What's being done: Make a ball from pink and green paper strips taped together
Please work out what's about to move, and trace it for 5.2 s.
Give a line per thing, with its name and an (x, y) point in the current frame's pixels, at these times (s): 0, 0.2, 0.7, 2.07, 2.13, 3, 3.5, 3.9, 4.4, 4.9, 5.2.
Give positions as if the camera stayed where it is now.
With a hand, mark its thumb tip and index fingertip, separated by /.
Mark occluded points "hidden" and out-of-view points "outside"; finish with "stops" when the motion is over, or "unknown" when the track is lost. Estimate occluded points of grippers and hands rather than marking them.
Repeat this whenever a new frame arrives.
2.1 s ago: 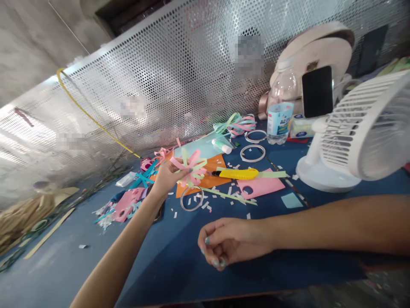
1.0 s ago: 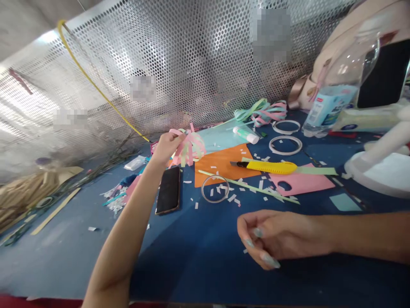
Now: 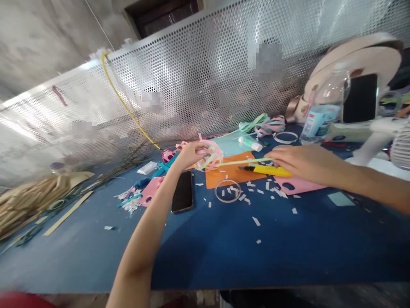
pink and green paper strip ball: (209, 156) (208, 157) (209, 158) (208, 155) (208, 154) (207, 151) (211, 151) (217, 150) (210, 134) (206, 133) (203, 132)
thin green paper stick: (243, 160) (243, 151) (238, 154) (231, 150) (231, 150) (226, 148) (221, 145) (230, 136) (229, 123) (223, 131) (224, 130)
left hand: (208, 155)/(212, 152) (204, 158)/(208, 157) (204, 160)/(209, 158) (209, 150)/(209, 148) (208, 150)/(208, 147) (211, 149)/(211, 146) (214, 147)/(215, 145) (188, 143)/(190, 145) (207, 156)/(208, 150) (192, 140)/(192, 138) (188, 138)/(190, 137)

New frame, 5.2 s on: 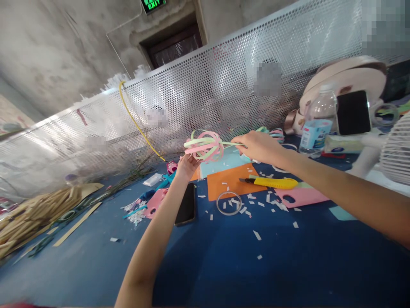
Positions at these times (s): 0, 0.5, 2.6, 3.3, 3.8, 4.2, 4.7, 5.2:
pink and green paper strip ball: (205, 146) (205, 145) (214, 125) (209, 139) (210, 148) (206, 149) (199, 144) (199, 148)
thin green paper stick: (224, 144) (225, 146) (228, 143) (218, 150) (216, 151) (216, 150) hidden hidden
left hand: (191, 152)/(194, 151) (193, 148)/(193, 150) (185, 146)/(186, 139) (180, 133)/(184, 131) (192, 140)/(190, 138) (193, 143)/(193, 139) (191, 146)/(192, 145) (187, 143)/(189, 142)
right hand: (240, 146)/(235, 148) (241, 148)/(238, 152) (231, 147)/(224, 152) (226, 156)/(220, 161) (226, 161)/(222, 162) (230, 158)/(225, 160) (233, 155)/(226, 157) (240, 185)/(232, 189)

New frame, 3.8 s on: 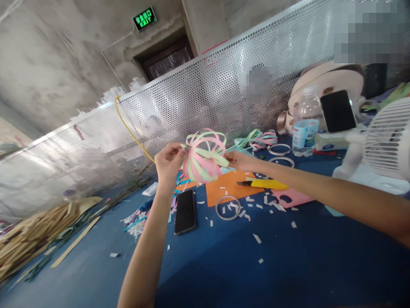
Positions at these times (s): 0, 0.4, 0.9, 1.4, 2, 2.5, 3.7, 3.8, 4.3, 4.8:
pink and green paper strip ball: (205, 155) (201, 156) (194, 152) (195, 156) (197, 157) (208, 166) (208, 174) stops
thin roll of tape: (227, 208) (227, 208) (227, 208) (227, 208) (225, 214) (223, 182) (218, 160) (218, 160) (218, 161) (222, 154)
left hand: (186, 149)/(185, 147) (188, 151)/(187, 148) (187, 154)/(188, 154) (182, 152)/(185, 151) (187, 156)/(189, 154) (206, 171)/(207, 171) (210, 161)/(215, 153) (209, 161)/(216, 153) (205, 157)/(208, 155) (214, 165)/(215, 157)
right hand: (222, 166)/(219, 168) (226, 163)/(221, 165) (228, 160)/(222, 162) (237, 189)/(230, 194) (235, 204)/(235, 207) (227, 183)/(222, 187) (219, 169)/(217, 166) stops

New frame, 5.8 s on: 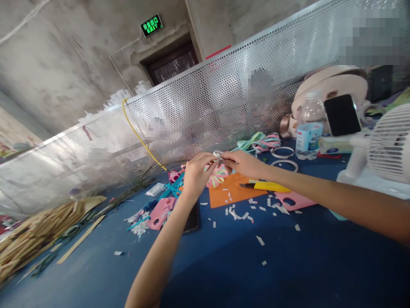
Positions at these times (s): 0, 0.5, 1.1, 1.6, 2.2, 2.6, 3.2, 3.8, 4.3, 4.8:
pink and green paper strip ball: (217, 175) (218, 172) (217, 171) (216, 171) (217, 168) (220, 167) (222, 167) (224, 149) (228, 147) (228, 146)
thin roll of tape: (219, 156) (220, 154) (240, 184) stops
left hand: (218, 162)/(221, 162) (218, 161)/(220, 166) (214, 154)/(216, 155) (217, 159)/(221, 161) (200, 167)/(199, 167) (215, 178)/(208, 160) (217, 170)/(213, 155) (201, 149)/(201, 141) (217, 154)/(222, 148) (224, 144)/(227, 142)
right hand: (223, 162)/(225, 170) (227, 150)/(228, 159) (234, 172)/(229, 173) (223, 155)/(226, 152) (221, 148)/(217, 148) (224, 150)/(220, 150) (223, 167)/(220, 168) (225, 138)/(224, 141) (228, 133)/(227, 136) (228, 132)/(228, 135)

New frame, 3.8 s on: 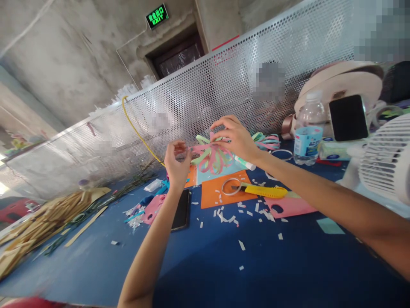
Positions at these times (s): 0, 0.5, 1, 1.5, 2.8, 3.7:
pink and green paper strip ball: (212, 153) (216, 151) (216, 151) (222, 149) (210, 150) (212, 151)
left hand: (190, 152)/(189, 144) (205, 158)/(212, 151) (213, 148)/(217, 145) (225, 154)/(229, 145) (214, 138)/(210, 156) (217, 141)/(219, 151)
right hand: (213, 142)/(212, 145) (215, 138)/(215, 141) (214, 137)/(214, 140) (217, 131)/(217, 135) (224, 128)/(211, 129) (221, 129)/(212, 131)

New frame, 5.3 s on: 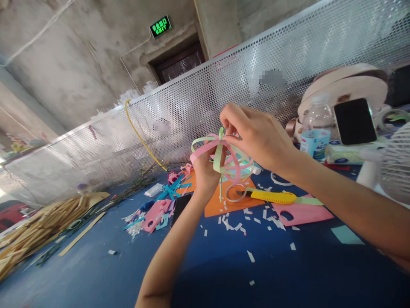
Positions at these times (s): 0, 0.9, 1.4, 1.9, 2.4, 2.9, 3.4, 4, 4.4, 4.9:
pink and green paper strip ball: (222, 157) (230, 165) (229, 174) (227, 174) (194, 153) (206, 185) (215, 188) stops
thin green paper stick: (221, 180) (229, 186) (230, 198) (230, 200) hidden hidden hidden hidden hidden hidden
thin roll of tape: (236, 193) (236, 193) (236, 193) (236, 193) (236, 193) (235, 197) (243, 215) (246, 211) (252, 206) (245, 213)
left hand: (224, 150)/(227, 159) (229, 150)/(224, 154) (218, 150)/(218, 158) unknown
right hand: (231, 133)/(221, 128) (225, 140)/(223, 140) (224, 143)/(224, 145) (221, 139)/(218, 143) (229, 124)/(221, 125) (245, 202)/(244, 203) (252, 228)/(255, 229) (253, 227)/(257, 225) (253, 220)/(258, 219) (250, 225)/(255, 232)

